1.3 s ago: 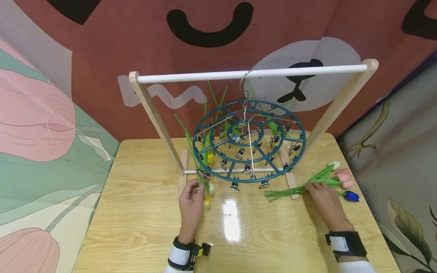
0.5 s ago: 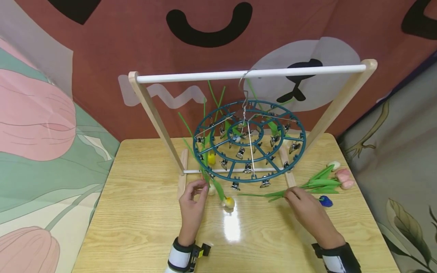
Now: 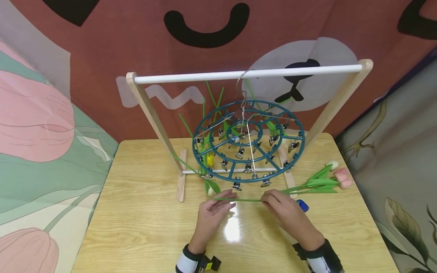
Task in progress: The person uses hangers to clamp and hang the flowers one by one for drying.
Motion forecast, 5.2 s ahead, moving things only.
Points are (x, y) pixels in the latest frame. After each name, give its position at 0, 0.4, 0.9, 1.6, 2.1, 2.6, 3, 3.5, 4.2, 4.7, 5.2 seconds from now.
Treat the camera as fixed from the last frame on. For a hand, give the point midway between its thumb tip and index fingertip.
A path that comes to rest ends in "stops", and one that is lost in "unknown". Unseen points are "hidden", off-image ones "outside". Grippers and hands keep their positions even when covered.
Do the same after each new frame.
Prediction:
blue tulip: (270, 201) (253, 202) (246, 200) (226, 197) (219, 194) (219, 192) (218, 191) (220, 192) (219, 191) (212, 187) (205, 186)
left hand: (233, 200) (229, 196) (211, 188) (235, 197) (232, 193) (235, 196) (236, 196) (238, 197) (234, 193) (225, 191) (214, 187)
right hand: (264, 203) (252, 204) (262, 205) (243, 200) (235, 188) (233, 186) (234, 189) (235, 189) (233, 194) (254, 204) (268, 204)

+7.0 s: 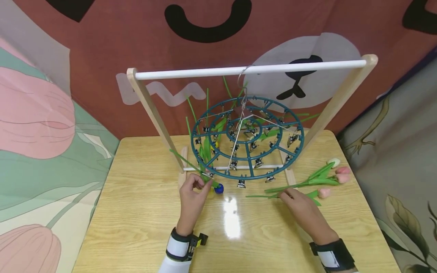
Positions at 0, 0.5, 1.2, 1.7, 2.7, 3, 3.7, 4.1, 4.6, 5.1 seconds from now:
pale pink tulip: (302, 196) (270, 199) (255, 200) (252, 199) (242, 197) (242, 196) (241, 190) (241, 191) (240, 189) (227, 187)
left hand: (209, 184) (226, 195) (232, 194) (220, 190) (245, 197) (247, 198) (247, 192) (248, 193) (246, 191) (232, 188)
right hand: (285, 196) (264, 200) (252, 202) (263, 204) (258, 190) (254, 181) (254, 187) (252, 189) (250, 189) (266, 200)

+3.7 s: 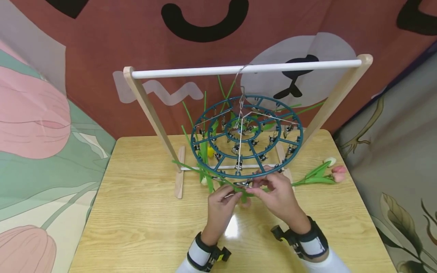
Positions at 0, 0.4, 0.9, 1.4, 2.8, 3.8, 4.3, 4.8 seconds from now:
round teal clip hanger: (247, 136) (247, 137) (245, 136) (241, 135) (236, 132) (239, 136) stops
pale pink tulip: (238, 189) (238, 190) (238, 188) (225, 185) (201, 174) (204, 173) (214, 180) (219, 182)
pale pink tulip: (318, 180) (318, 180) (318, 180) (318, 180) (319, 180) (313, 182) (304, 185) (286, 187)
left hand: (244, 191) (245, 192) (244, 190) (229, 187) (200, 176) (207, 176) (212, 180) (215, 188)
right hand: (251, 186) (249, 188) (247, 188) (263, 199) (303, 184) (300, 183) (292, 184) (278, 190)

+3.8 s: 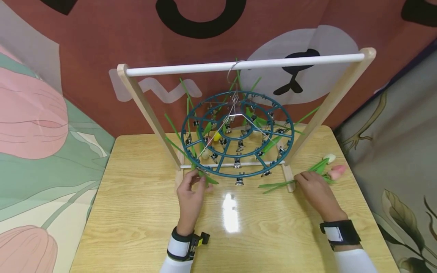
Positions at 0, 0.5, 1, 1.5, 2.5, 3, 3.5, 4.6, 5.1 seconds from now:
pale pink tulip: (201, 174) (212, 181) stops
pale pink tulip: (314, 180) (304, 183) (286, 186) (267, 192) (255, 192) (239, 192) (232, 189) stops
left hand: (206, 174) (211, 179) (214, 187) (227, 192) (214, 185) (238, 193) (238, 189) (240, 187) (241, 187)
right hand: (301, 180) (292, 182) (278, 188) (258, 192) (268, 195) (255, 197) (246, 184) stops

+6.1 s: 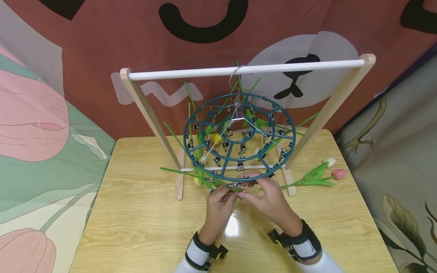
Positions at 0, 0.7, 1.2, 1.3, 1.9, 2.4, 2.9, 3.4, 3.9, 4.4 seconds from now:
pale pink tulip: (235, 188) (236, 190) (237, 191) (237, 191) (243, 191) stops
white tulip: (314, 173) (314, 173) (314, 173) (314, 173) (314, 174) (313, 175) (314, 180) (313, 182) (304, 188) (297, 190)
left hand: (241, 190) (231, 188) (230, 191) (231, 194) (251, 217) (268, 209) (272, 194) (270, 194) (265, 197) (269, 193)
right hand: (241, 187) (267, 197) (288, 191) (290, 190) (296, 185) (298, 184) (297, 184) (295, 187) (303, 188) (305, 189)

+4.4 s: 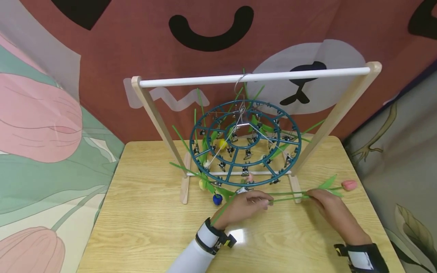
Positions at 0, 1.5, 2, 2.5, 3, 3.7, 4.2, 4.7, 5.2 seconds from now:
round teal clip hanger: (245, 143) (245, 143) (244, 142) (238, 140) (237, 140) (237, 140) (236, 140) (232, 140) (240, 142)
white tulip: (300, 198) (261, 198) (257, 198) (250, 195) (248, 193) (248, 194) (247, 198) (237, 194) (232, 192)
left hand: (272, 200) (267, 199) (264, 198) (254, 193) (253, 192) (254, 192) (253, 195) (241, 192) (235, 186)
right hand: (310, 198) (275, 181) (272, 183) (260, 194) (255, 193) (260, 192) (299, 154) (279, 165) (280, 175)

